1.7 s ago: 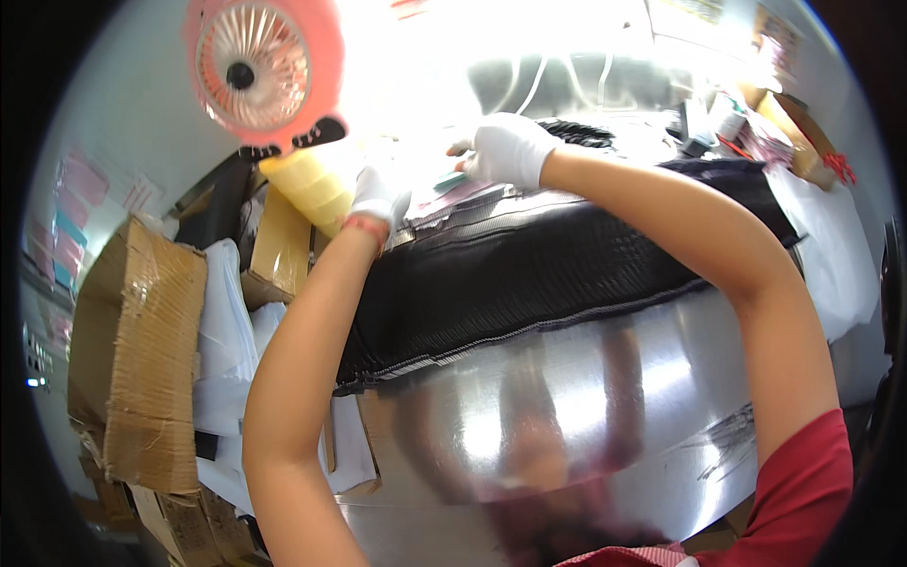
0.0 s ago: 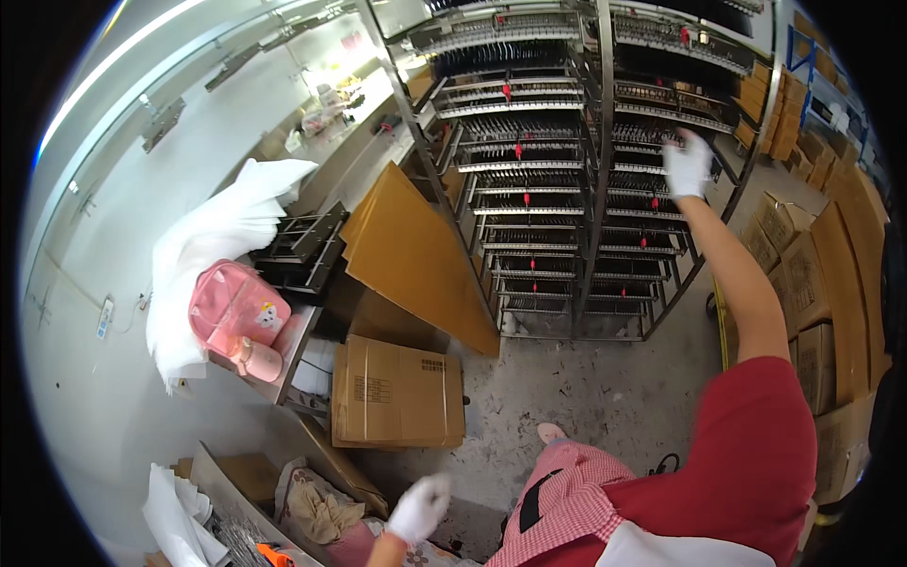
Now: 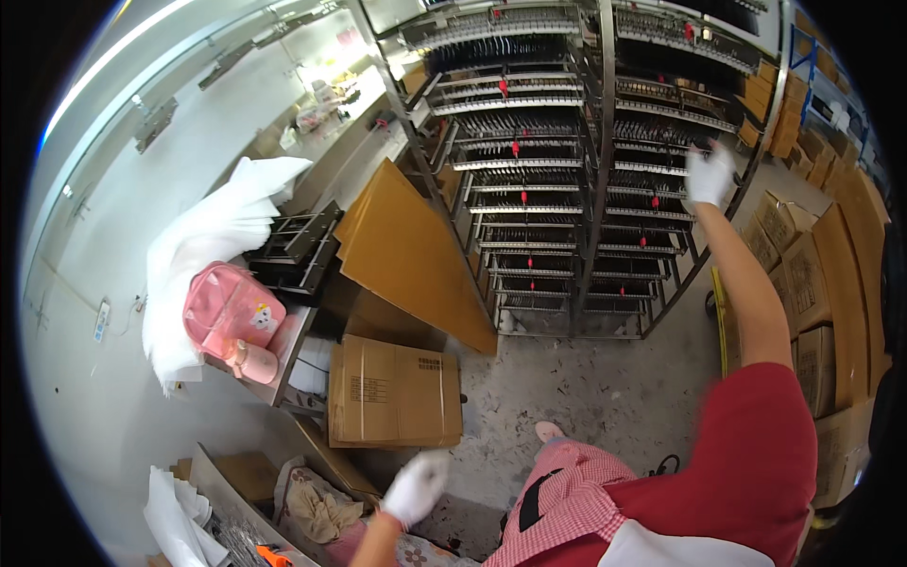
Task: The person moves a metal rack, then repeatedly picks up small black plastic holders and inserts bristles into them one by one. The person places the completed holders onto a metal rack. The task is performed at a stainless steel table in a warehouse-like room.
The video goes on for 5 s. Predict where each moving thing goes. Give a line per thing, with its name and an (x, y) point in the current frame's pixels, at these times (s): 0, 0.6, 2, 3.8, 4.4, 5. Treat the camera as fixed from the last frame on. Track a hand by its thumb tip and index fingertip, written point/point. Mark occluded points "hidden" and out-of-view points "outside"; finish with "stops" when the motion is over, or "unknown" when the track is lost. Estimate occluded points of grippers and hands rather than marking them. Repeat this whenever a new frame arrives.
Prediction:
tall wheeled metal rack: (588, 167) (581, 187) (586, 210) (511, 406) (511, 406) hidden
left hand: (443, 480)/(442, 466) (413, 156)/(410, 164) (435, 218)/(442, 229) outside unknown
right hand: (679, 152)/(691, 144) (737, 166)/(733, 179) (775, 186)/(770, 196) unknown

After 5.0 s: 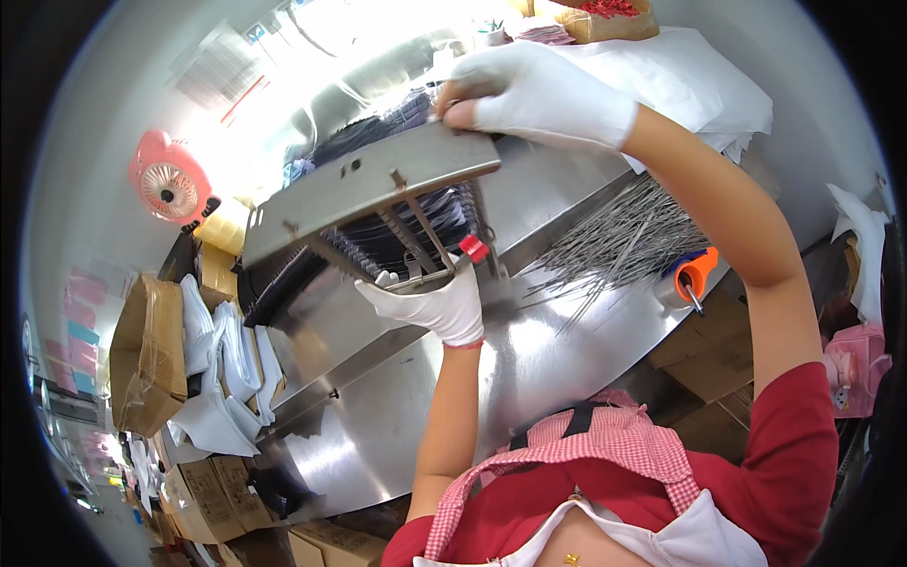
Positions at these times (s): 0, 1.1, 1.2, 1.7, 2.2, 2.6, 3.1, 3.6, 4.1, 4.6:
slotted metal holder frame: (394, 220) (488, 188) (488, 187) (486, 187) (510, 177) (499, 172) (510, 138) (533, 139) (559, 174) (539, 229)
batch of curved black plastic pieces: (404, 227) (496, 214) (496, 212) (490, 205) (517, 209) (507, 201) (494, 195) stops
small red clip: (473, 248) (495, 231) (496, 229) (498, 220) (523, 230) (505, 213) (483, 175) (572, 175) outside hidden
thin metal rod: hidden (630, 98) (647, 132) (628, 232) hidden hidden hidden hidden hidden hidden
left hand: (448, 249)/(356, 269) (471, 211)/(462, 150) (472, 209)/(461, 149) (475, 202)/(458, 148) (492, 207)/(500, 143) (480, 192)/(478, 133) (465, 151)/(454, 84) (545, 165)/(464, 114) (563, 199)/(498, 157) (515, 294)/(503, 167)
right hand: (454, 111)/(449, 113) (647, 75)/(640, 80) (689, 67)/(680, 71) (662, 256)/(650, 252) (547, 141)/(547, 139) (582, 177)/(578, 182) (615, 163)/(613, 165) (636, 187)/(641, 144) outside (599, 167)/(551, 47)

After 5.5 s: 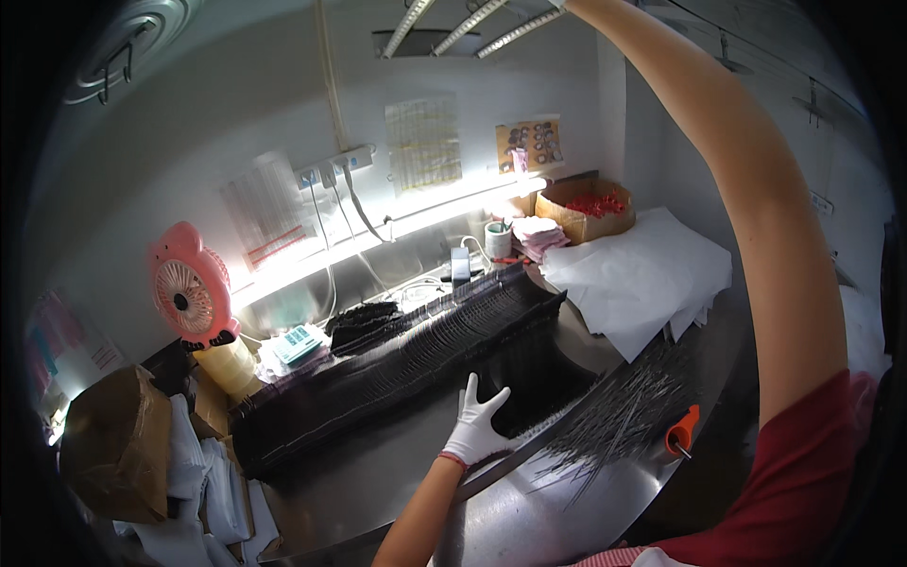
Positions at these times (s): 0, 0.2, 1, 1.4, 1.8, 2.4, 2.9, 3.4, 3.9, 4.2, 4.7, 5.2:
slotted metal holder frame: hidden hidden hidden hidden hidden hidden (728, 512) (442, 438) (436, 442) (423, 449) (430, 439) (423, 439)
batch of curved black plastic pieces: (527, 386) (538, 381) (584, 344) stops
batch of curved black plastic pieces: hidden hidden hidden hidden hidden hidden outside (436, 458) (451, 442) (448, 444) (456, 433) (448, 432)
small red clip: hidden hidden hidden hidden hidden hidden (749, 523) (509, 438) (454, 476) (435, 485) (438, 486) (429, 474)
thin metal rod: hidden hidden hidden hidden hidden hidden hidden hidden hidden hidden (484, 363) (555, 409)
left hand: (520, 446)/(507, 391) (542, 430)/(527, 380) (606, 369)/(580, 330) (602, 426)/(604, 400) (588, 470)/(590, 458) (647, 527)/(656, 509) (700, 522)/(732, 503) (433, 482)/(382, 487) (431, 455)/(407, 398) (412, 462)/(402, 404) (414, 460)/(414, 402) (410, 453)/(402, 396)
right hand: outside (520, 65)/(542, 17) (616, 336)/(627, 336) (757, 489)/(758, 482) unknown

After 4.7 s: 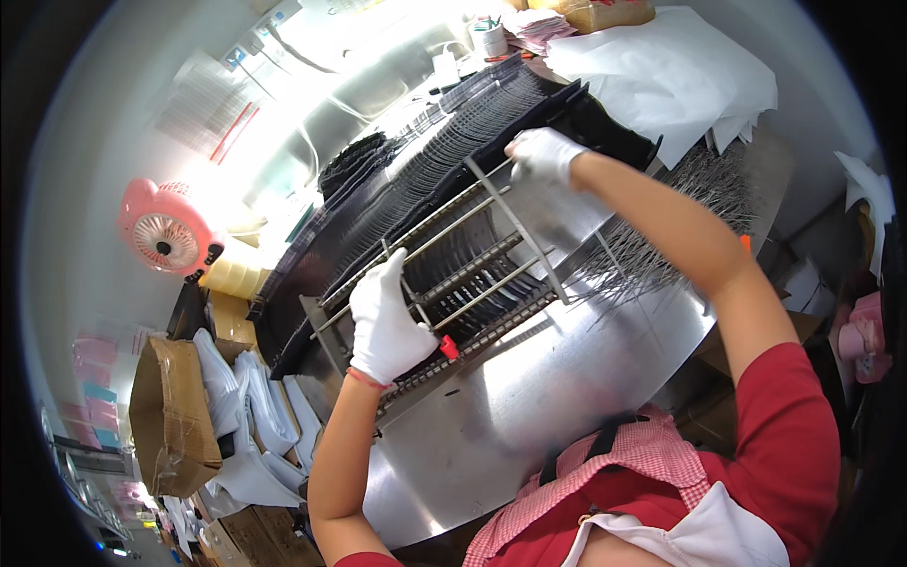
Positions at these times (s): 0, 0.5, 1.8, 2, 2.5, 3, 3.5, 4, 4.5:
slotted metal holder frame: (429, 291) (425, 289) (450, 261) (450, 234) (533, 225) (555, 235) outside hidden hidden
batch of curved black plastic pieces: (461, 276) (452, 275) (469, 269) (446, 313) (446, 313) (446, 313) (446, 313) (467, 271) (498, 249)
small red clip: (448, 347) (439, 331) (446, 308) (416, 307) (566, 279) outside hidden hidden hidden
thin metal rod: (489, 177) (581, 232) hidden hidden hidden hidden hidden hidden hidden
thin metal rod: hidden hidden (496, 297) (523, 268) hidden hidden hidden hidden hidden
left hand: (417, 318)/(399, 251) (414, 309)/(388, 244) (428, 284)/(417, 215) (397, 278)/(373, 192) (546, 267)/(432, 204) (557, 257)/(472, 204) (380, 272)/(308, 187) (450, 362)/(408, 298) (511, 312)/(484, 255)
right hand: (504, 158)/(510, 166) (633, 235)/(638, 242) (564, 256)/(559, 256) (592, 224)/(586, 225) (662, 275)/(669, 215) outside unknown

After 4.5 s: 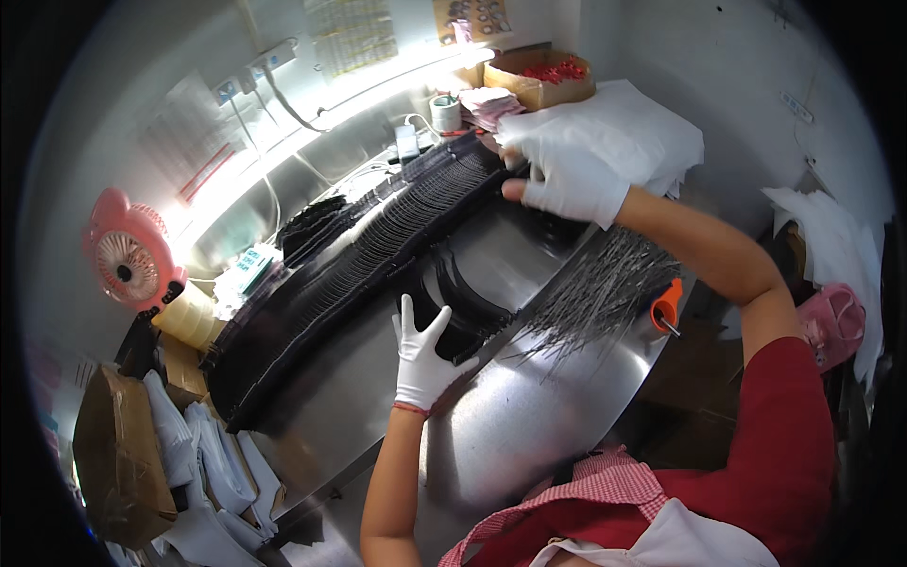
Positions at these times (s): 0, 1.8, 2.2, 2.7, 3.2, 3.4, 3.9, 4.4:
slotted metal holder frame: hidden hidden (701, 487) (364, 428) (388, 350) (383, 351) (390, 348) (391, 340)
batch of curved black plastic pieces: (456, 305) hidden hidden hidden hidden (528, 227) stops
batch of curved black plastic pieces: hidden hidden (682, 485) (373, 440) (406, 342) (413, 335) (419, 337) (416, 329)
small red clip: hidden hidden (726, 486) (458, 427) (412, 391) (406, 397) (407, 397) (405, 379)
thin metal rod: hidden hidden hidden hidden (498, 265) (565, 233) (537, 238) hidden
left hand: (471, 363)/(447, 309) (628, 441)/(638, 422) (675, 487)/(689, 416) (423, 396)/(332, 476) (383, 377)/(321, 325) (378, 381)/(344, 312) (375, 376)/(356, 306) (381, 363)/(356, 296)

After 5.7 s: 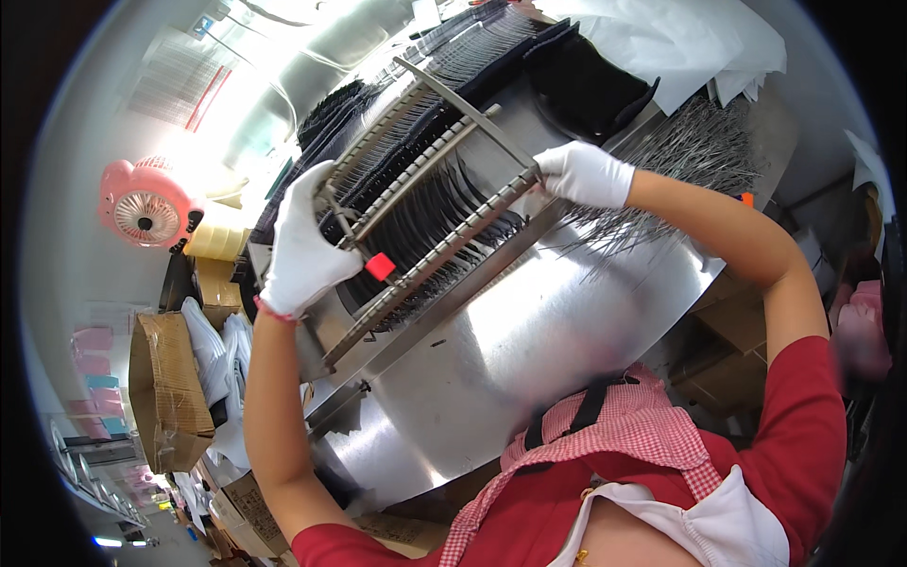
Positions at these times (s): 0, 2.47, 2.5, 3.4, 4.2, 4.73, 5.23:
slotted metal holder frame: hidden hidden hidden hidden outside (692, 510) (322, 416)
batch of curved black plastic pieces: (425, 241) (434, 217) (439, 213) (589, 114) (589, 114) (589, 114) hidden
batch of curved black plastic pieces: hidden hidden hidden hidden outside (678, 518) (341, 427)
left hand: (345, 246)/(329, 165) (475, 281)/(439, 220) (478, 273)/(441, 216) (567, 215)/(545, 189) (677, 389)/(699, 361) (660, 477)/(690, 446) (444, 369)/(319, 401)
right hand: (537, 188)/(533, 189) (200, 35)/outside (309, 71)/(314, 7) (768, 463)/(779, 465) outside (703, 518)/(705, 513) (381, 566)/(328, 505)

